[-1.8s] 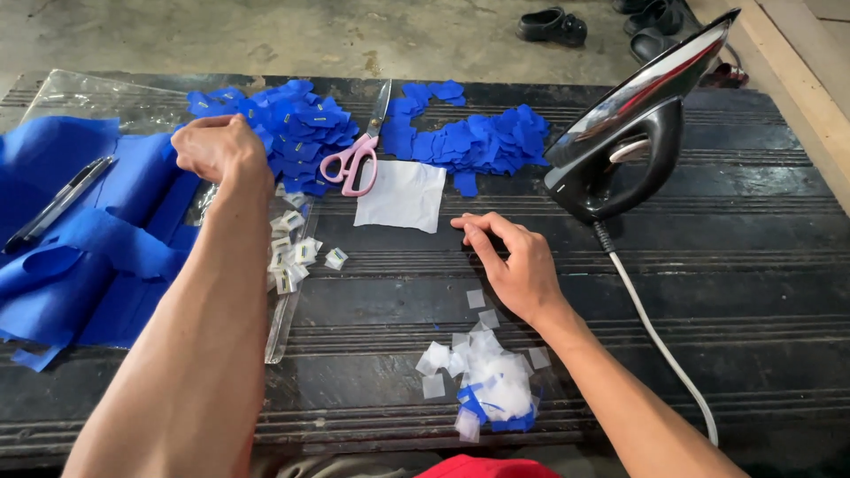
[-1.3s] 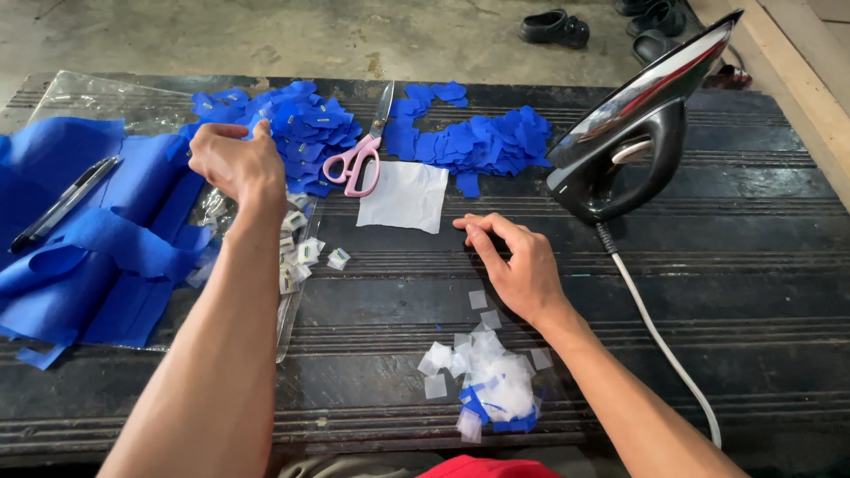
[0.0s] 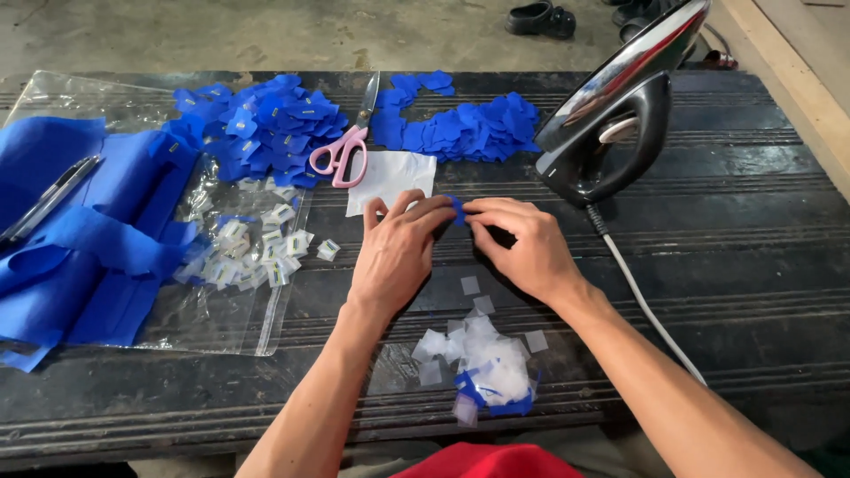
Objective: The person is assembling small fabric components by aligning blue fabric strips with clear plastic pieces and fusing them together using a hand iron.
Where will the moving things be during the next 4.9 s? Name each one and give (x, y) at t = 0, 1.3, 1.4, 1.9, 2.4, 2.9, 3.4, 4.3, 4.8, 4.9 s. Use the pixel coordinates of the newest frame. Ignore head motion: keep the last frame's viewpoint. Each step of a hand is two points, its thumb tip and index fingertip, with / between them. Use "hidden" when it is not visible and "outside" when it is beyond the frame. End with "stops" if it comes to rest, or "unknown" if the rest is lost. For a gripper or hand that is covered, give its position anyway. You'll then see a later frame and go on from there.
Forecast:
clear plastic printed label: (328, 250) (328, 250) (328, 250) (328, 250) (328, 250) (330, 249) (373, 237) (455, 214) (465, 214) (465, 213)
left hand: (423, 235)/(453, 217) (424, 236)/(450, 234) (424, 234)/(448, 238) (422, 234)/(445, 242) (419, 231)/(440, 227) (344, 255)/(324, 241) (325, 229)/(324, 220) (453, 203)/(445, 175) (462, 217)/(458, 192) (460, 216)/(459, 191)
right hand: (468, 222)/(466, 224) (462, 237)/(463, 195) (462, 282)/(467, 188) (460, 241)/(460, 219) (461, 243)/(461, 217) (462, 243)/(465, 211) (461, 242)/(464, 211) (461, 215)/(462, 197) (467, 218)/(466, 204) (468, 218)/(465, 203)

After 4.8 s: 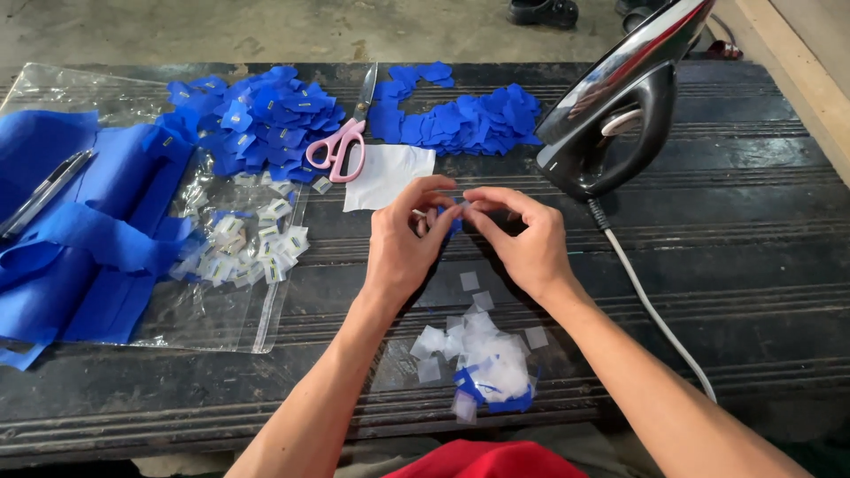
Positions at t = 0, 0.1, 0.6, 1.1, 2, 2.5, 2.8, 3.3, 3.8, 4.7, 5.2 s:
clear plastic printed label: (462, 207) (462, 206) (461, 205) (461, 206) (462, 206) (458, 207) (457, 206) (457, 208) (444, 215) stops
left hand: (459, 210)/(455, 184) (457, 209)/(456, 184) (456, 210)/(465, 191) (449, 210)/(454, 199) (454, 207)/(454, 193) (451, 208)/(453, 198) (448, 202)/(448, 184) (443, 231)/(444, 202) stops
right hand: (465, 212)/(464, 197) (466, 211)/(462, 196) (467, 212)/(464, 193) (467, 214)/(466, 192) (468, 207)/(471, 207) (454, 220)/(459, 208) (456, 218)/(459, 207) (462, 219)/(459, 208) (449, 223)/(448, 207) (449, 223)/(449, 197) (449, 223)/(450, 197)

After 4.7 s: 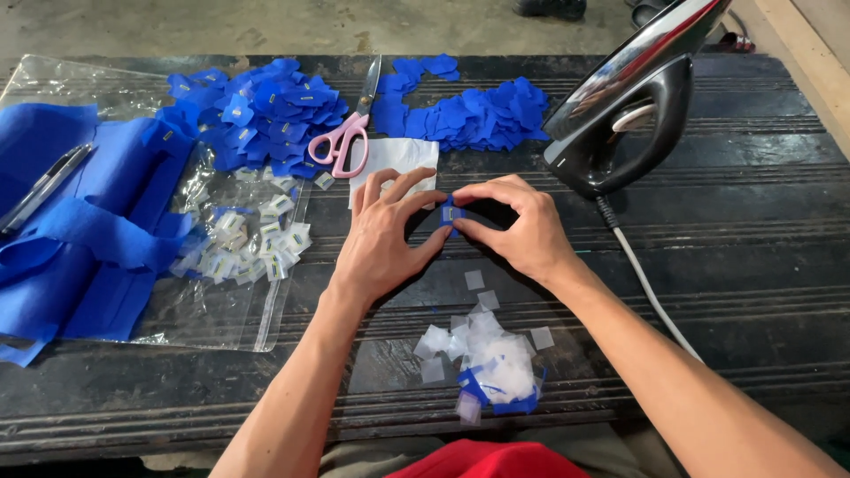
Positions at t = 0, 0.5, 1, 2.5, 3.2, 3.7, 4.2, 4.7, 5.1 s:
white pressing cloth: (394, 166) (394, 166) (394, 166) (426, 193) (447, 215) stops
left hand: (445, 235)/(443, 201) (445, 235)/(445, 202) (445, 234)/(445, 202) (442, 221)/(442, 218) (410, 210)/(406, 202) (414, 211)/(408, 203) (446, 221)/(439, 198) (446, 237)/(432, 199) (444, 238)/(432, 200)
right hand: (454, 221)/(454, 195) (453, 222)/(455, 195) (452, 223)/(454, 194) (483, 182)/(458, 179) (503, 188)/(479, 193) (474, 229)/(479, 202) (468, 233)/(478, 204) (472, 233)/(477, 206) (474, 228)/(480, 198)

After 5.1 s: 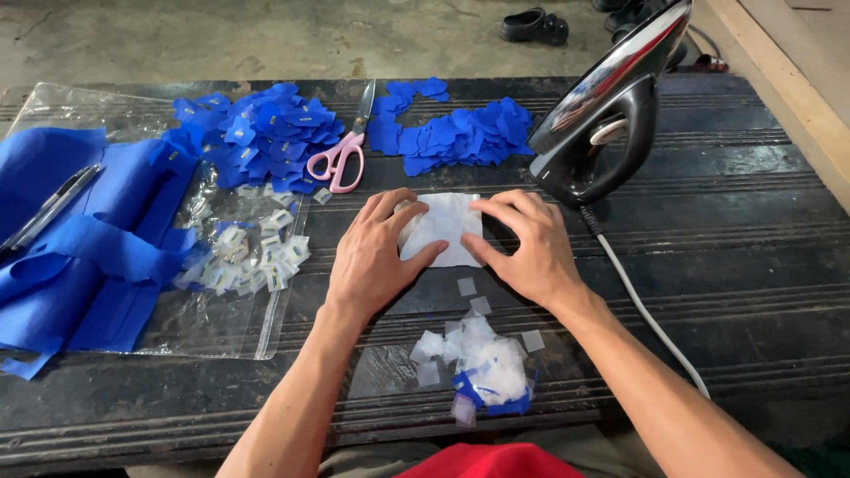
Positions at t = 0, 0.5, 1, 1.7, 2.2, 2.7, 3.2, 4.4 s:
black and chrome iron: (604, 117) (604, 117) (577, 89) (547, 208) (542, 233) (537, 230) (536, 233) (547, 220)
right hand: (465, 237)/(470, 209) (599, 147)/(666, 140) (590, 109)/(614, 102) (532, 178)/(561, 169) (529, 214)/(546, 194) (524, 216)/(542, 194) (525, 221)/(540, 196) (528, 210)/(550, 188)

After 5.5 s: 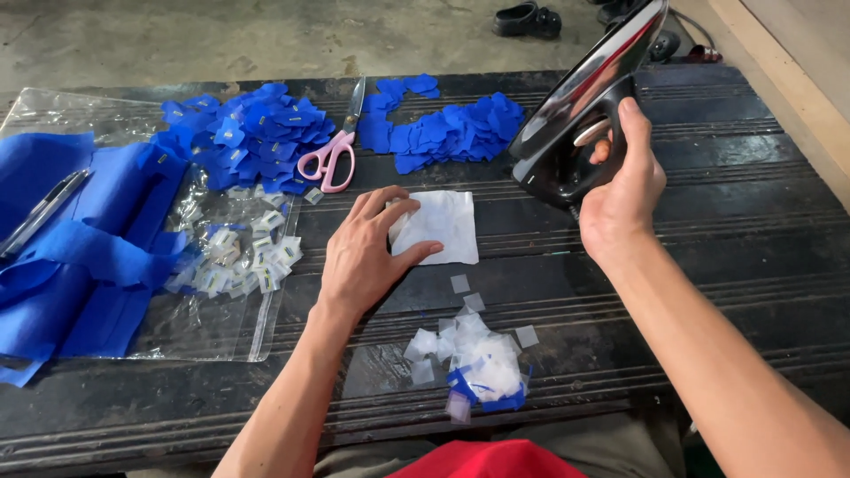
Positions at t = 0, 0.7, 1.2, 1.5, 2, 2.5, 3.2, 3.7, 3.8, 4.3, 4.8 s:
white pressing cloth: (434, 227) (434, 227) (434, 221) (432, 221) (430, 215) (432, 210) (385, 187) (390, 190) (391, 188) (386, 187) (376, 185)
left hand: (436, 249)/(417, 210) (456, 286)/(434, 216) (438, 257)/(430, 230) (445, 261)/(429, 225) (430, 239)/(430, 225) (423, 228)/(423, 232) (381, 221)/(387, 203) (381, 221)/(385, 200) (381, 220)/(384, 198) (375, 216)/(377, 197) (430, 232)/(432, 209)
right hand: (625, 102)/(613, 132) (593, 133)/(605, 143) (483, 212)/(488, 207) (481, 216)/(475, 217) (466, 226)/(462, 228) (459, 228)/(447, 225) (461, 234)/(445, 231) (449, 237)/(445, 231) (448, 237)/(448, 231) (444, 228)/(444, 213) (441, 230)/(444, 215)

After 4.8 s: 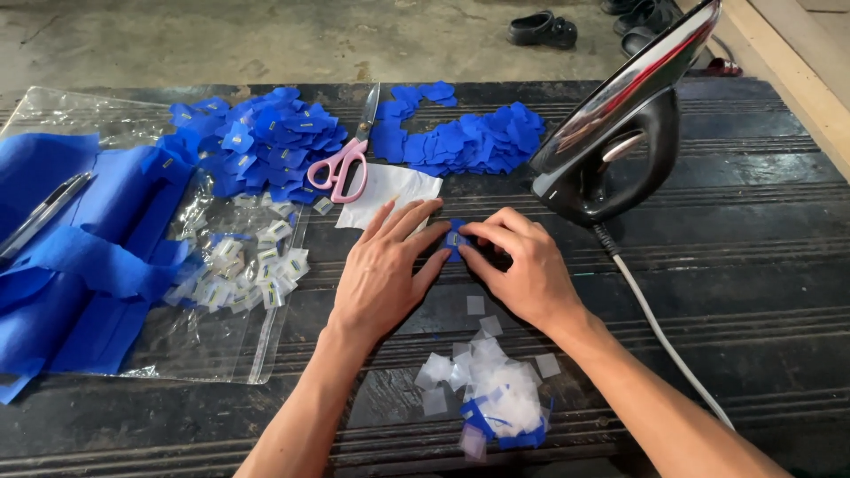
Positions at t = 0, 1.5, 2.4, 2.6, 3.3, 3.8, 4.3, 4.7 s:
clear plastic printed label: (456, 239) (454, 244) (455, 247) (454, 248) (473, 311) hidden hidden hidden
left hand: (447, 250)/(449, 225) (448, 261)/(447, 231) (450, 265)/(448, 234) (450, 265)/(448, 234) (446, 257)/(445, 238) (438, 247)/(443, 228) (437, 256)/(436, 207) (439, 251)/(428, 236)
right hand: (458, 247)/(461, 232) (460, 249)/(460, 236) (463, 244)/(461, 238) (462, 243)/(462, 240) (474, 311)/(481, 295) (465, 307)/(468, 254) (464, 301)/(465, 238) (461, 264)/(463, 263)

